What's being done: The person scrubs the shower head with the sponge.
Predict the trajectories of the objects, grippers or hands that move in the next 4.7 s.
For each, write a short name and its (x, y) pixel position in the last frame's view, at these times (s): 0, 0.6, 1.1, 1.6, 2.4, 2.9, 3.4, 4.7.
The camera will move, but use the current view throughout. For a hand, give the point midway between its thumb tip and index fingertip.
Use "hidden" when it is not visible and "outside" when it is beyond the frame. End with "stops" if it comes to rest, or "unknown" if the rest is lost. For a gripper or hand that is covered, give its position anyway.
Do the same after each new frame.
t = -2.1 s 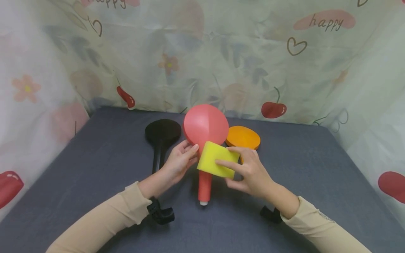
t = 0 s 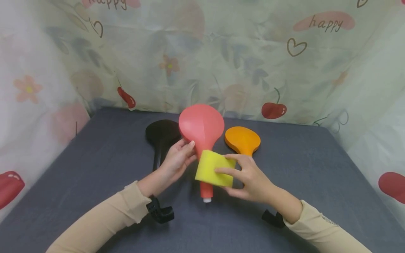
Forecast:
pink shower head: (202, 138) (201, 138) (199, 137) (201, 136) (201, 135) (197, 131) (199, 129) (193, 117)
yellow sponge: (215, 169) (218, 157) (213, 173) (216, 155) (217, 158) (216, 164) (217, 159) (219, 170)
left hand: (196, 139) (196, 140) (193, 138) (195, 139) (195, 137) (191, 133) (192, 134) (187, 123)
right hand: (218, 177) (221, 167) (218, 179) (221, 164) (222, 165) (219, 166) (220, 160) (220, 165)

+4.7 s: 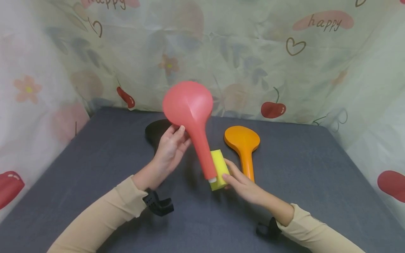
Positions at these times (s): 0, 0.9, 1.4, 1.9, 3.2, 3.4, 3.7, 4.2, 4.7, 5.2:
pink shower head: (192, 117) (185, 114) (181, 116) (179, 119) (177, 114) (176, 113) (175, 112) (173, 110) (181, 119) (198, 134)
yellow sponge: (219, 169) (221, 165) (217, 166) (215, 167) (217, 168) (217, 169) (218, 167) (222, 161) (231, 147) (241, 139)
left hand: (187, 123) (180, 120) (176, 120) (175, 120) (172, 116) (171, 115) (170, 115) (170, 115) (178, 123) (193, 136)
right hand: (219, 165) (223, 161) (218, 171) (216, 178) (220, 164) (220, 164) (221, 161) (224, 156) (234, 144) (244, 138)

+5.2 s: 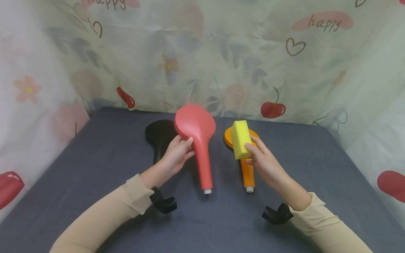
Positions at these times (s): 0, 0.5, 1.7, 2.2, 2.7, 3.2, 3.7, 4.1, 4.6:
pink shower head: (198, 134) (203, 140) (202, 143) (202, 143) (199, 142) stops
orange shower head: (246, 163) (246, 163) (246, 163) (246, 163) (246, 163) (246, 163) (243, 148) (242, 147) (229, 139)
yellow sponge: (241, 139) (248, 136) (254, 137) (261, 136) (273, 133) (279, 134) (279, 135) (276, 134) (265, 128)
left hand: (193, 136) (199, 140) (196, 143) (195, 142) (224, 144) (240, 157) (244, 164) (241, 164) (228, 163)
right hand: (243, 139) (250, 137) (257, 136) (264, 135) (275, 132) (281, 132) (280, 133) (278, 132) (268, 128)

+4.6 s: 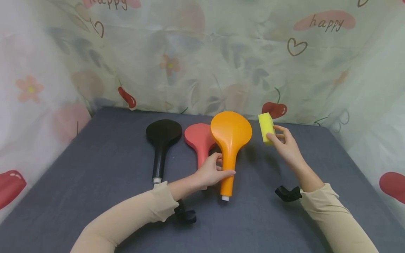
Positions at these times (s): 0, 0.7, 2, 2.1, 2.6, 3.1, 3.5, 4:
orange shower head: (230, 141) (218, 139) (209, 146) (208, 148) (211, 141) (213, 138) (215, 139) (217, 140)
yellow sponge: (266, 128) (241, 127) (225, 137) (223, 139) (230, 132) (241, 122) (235, 121) (236, 114)
left hand: (229, 163) (217, 165) (211, 165) stops
right hand: (269, 128) (241, 134) (224, 146) (222, 148) (228, 142) (238, 133) (234, 129) (236, 123)

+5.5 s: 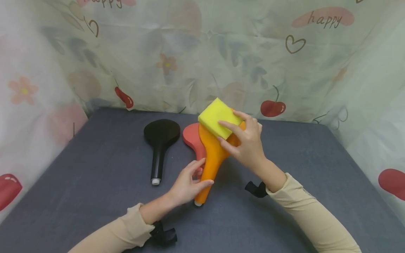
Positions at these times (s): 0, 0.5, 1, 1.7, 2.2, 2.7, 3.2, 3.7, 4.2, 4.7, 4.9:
orange shower head: (215, 144) (212, 156) (208, 164) (211, 140) (211, 141) (208, 144) (216, 142) (213, 139) (218, 139) stops
yellow sponge: (220, 119) (213, 137) (211, 145) (231, 125) (233, 126) (225, 132) (243, 114) (242, 118) (249, 111) (250, 109) (251, 108)
right hand: (219, 132) (215, 147) (215, 155) (232, 137) (232, 137) (227, 143) (245, 120) (245, 123) (253, 113) (255, 110) (255, 109)

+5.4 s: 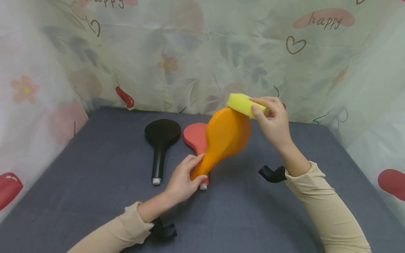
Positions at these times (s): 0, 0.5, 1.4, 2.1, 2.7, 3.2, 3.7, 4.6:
orange shower head: (222, 142) (223, 144) (220, 149) (211, 158) (220, 149) (223, 140) (211, 130) (211, 145)
yellow sponge: (246, 105) (244, 107) (225, 120) (214, 135) (224, 121) (244, 111) (244, 116) (224, 122)
left hand: (206, 164) (206, 163) (204, 164) (204, 164) (206, 164) (209, 162) (205, 156) (215, 170)
right hand: (251, 105) (245, 108) (221, 131) (212, 146) (224, 132) (245, 120) (247, 125) (227, 133)

